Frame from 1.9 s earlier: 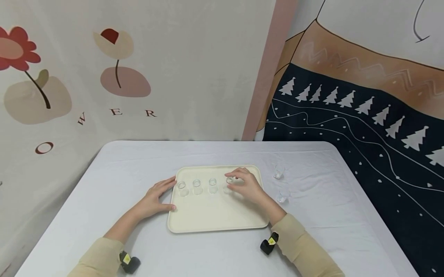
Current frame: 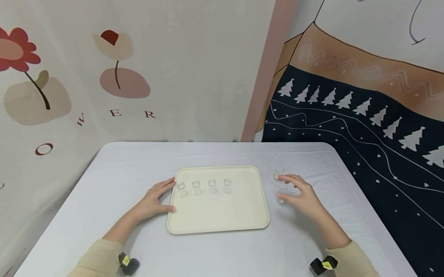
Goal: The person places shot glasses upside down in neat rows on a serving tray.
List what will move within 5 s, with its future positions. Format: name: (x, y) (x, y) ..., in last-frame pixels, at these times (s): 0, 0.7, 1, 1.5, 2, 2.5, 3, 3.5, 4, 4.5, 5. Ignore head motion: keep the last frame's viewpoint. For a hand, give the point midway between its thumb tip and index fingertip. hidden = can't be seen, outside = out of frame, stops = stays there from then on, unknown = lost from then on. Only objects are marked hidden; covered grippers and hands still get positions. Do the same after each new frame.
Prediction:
clear shot glass: (283, 197) (283, 197) (283, 196) (283, 197) (286, 194) (283, 190) (266, 183) (249, 184) (241, 186) stops
right hand: (273, 187) (279, 194) (276, 199) (275, 200) (277, 199) (273, 192) (262, 182) (243, 180) (234, 183) (233, 183) (245, 181)

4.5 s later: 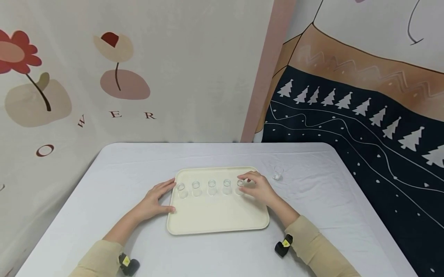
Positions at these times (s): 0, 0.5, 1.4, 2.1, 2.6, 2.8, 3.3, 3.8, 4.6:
right hand: (233, 184) (245, 182) (271, 172) (274, 169) (272, 171) (272, 172) (270, 175) (273, 177) (272, 179)

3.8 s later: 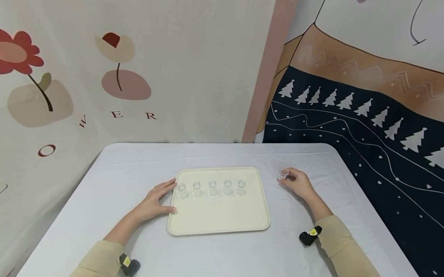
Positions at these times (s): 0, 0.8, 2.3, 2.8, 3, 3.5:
clear shot glass: (283, 175) (283, 182) (258, 186) stops
right hand: (274, 178) (273, 180) (251, 181) stops

